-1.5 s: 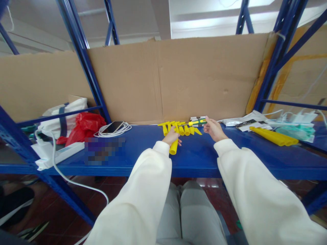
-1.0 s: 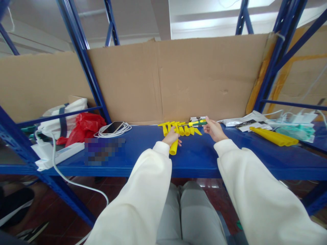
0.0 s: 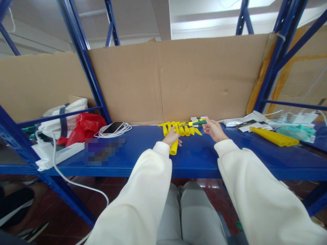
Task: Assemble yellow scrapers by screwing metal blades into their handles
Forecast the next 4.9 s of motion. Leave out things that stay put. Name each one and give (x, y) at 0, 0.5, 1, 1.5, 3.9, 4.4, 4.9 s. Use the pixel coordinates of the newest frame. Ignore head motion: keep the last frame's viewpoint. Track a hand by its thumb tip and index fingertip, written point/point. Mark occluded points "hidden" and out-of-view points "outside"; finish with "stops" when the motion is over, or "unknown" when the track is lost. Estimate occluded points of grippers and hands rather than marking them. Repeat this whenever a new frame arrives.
green and yellow screwdriver: (197, 122) (198, 122) (197, 123) (198, 122) (194, 137) stops
right hand: (201, 112)/(206, 122) (201, 113)/(205, 121) (199, 116)/(204, 121) (201, 115)/(206, 121) (200, 131)/(200, 131) (205, 123)/(203, 121) (201, 118)/(202, 114)

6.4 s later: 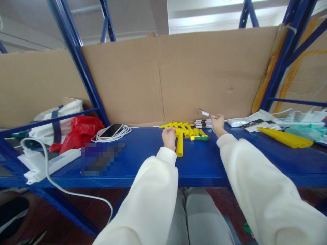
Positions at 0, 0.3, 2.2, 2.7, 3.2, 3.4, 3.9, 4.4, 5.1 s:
yellow scraper with blade: (180, 143) (180, 143) (182, 143) (179, 137) (171, 132) (166, 131) (156, 132) (164, 130) (193, 139)
black and white card sleeve: (206, 113) (195, 121) (189, 117) (189, 119) (189, 123) (189, 123) (188, 124) (186, 128) (184, 127)
left hand: (174, 130)/(172, 126) (177, 126)/(177, 126) (185, 134)/(180, 132) (183, 128)/(178, 128) (165, 125)/(166, 126) (162, 127)/(162, 126) (158, 129)/(155, 128) (164, 127)/(164, 126) unknown
right hand: (210, 116)/(214, 114) (198, 121)/(204, 117) (193, 121)/(198, 124) (195, 121)/(198, 124) (194, 118)/(200, 125) (194, 118)/(201, 125) (193, 118)/(200, 126) (190, 121)/(198, 128) (190, 124)/(194, 128)

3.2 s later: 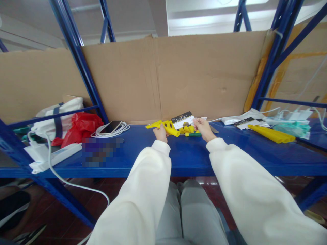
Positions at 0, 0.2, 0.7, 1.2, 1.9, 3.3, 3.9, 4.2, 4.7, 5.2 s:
yellow scraper with blade: (167, 129) (163, 128) (153, 129) (161, 127) (187, 135) (190, 141) (194, 140) (217, 130) (246, 126) (252, 132)
black and white card sleeve: (183, 120) (183, 120) (183, 121) (181, 125) (179, 124) (177, 128) (183, 121) (214, 110) (244, 122) (243, 122)
left hand: (162, 123)/(163, 124) (158, 124)/(159, 124) (155, 126)/(152, 125) (161, 124)/(161, 123) unknown
right hand: (188, 116)/(194, 123) (189, 115)/(195, 122) (188, 116)/(195, 124) (185, 119)/(193, 126) (185, 122)/(189, 125) (178, 135)/(183, 128) (185, 132)/(181, 130) (211, 123)/(208, 117) (247, 127)/(243, 127) (218, 113)/(216, 109)

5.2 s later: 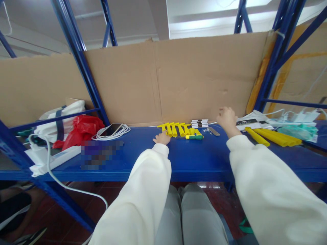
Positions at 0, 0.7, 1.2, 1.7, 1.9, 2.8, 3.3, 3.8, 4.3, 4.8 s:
yellow scraper handle: (163, 129) (159, 123) (156, 119) (162, 120) (173, 123) (180, 136) (180, 136) stops
metal scraper blade: hidden hidden hidden hidden hidden (215, 131) (213, 124) (188, 133) stops
right hand: (219, 115)/(218, 110) (204, 127)/(200, 126) (204, 129)/(199, 128) (205, 129)/(201, 127) (212, 128)/(211, 127) (215, 131)/(217, 130) (213, 127)/(212, 128) (190, 134)/(194, 136) stops

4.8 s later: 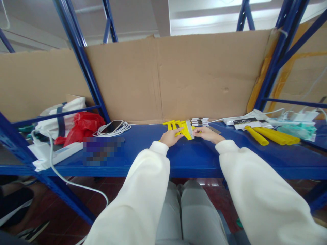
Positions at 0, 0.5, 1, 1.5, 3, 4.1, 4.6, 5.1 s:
metal scraper blade: (190, 129) (189, 130) (190, 128) (200, 123) (189, 131) stops
right hand: (189, 135)/(193, 136) (189, 134)/(193, 135) (193, 127)/(196, 128) (200, 118)/(206, 120) (185, 129)/(190, 132) (186, 131)/(189, 133) stops

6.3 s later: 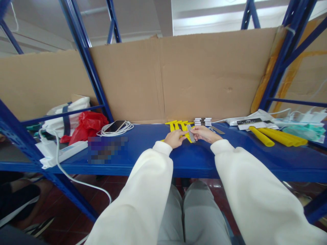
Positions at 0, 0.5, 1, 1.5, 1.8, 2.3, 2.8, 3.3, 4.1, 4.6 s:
right hand: (186, 131)/(191, 132) (186, 136)/(192, 135) (186, 137)/(191, 136) (183, 134)/(192, 139) (183, 133)/(192, 138) (202, 129)/(200, 131) (198, 133)/(198, 135) (200, 133)/(201, 134) (207, 123)/(206, 123) (199, 125)/(198, 121)

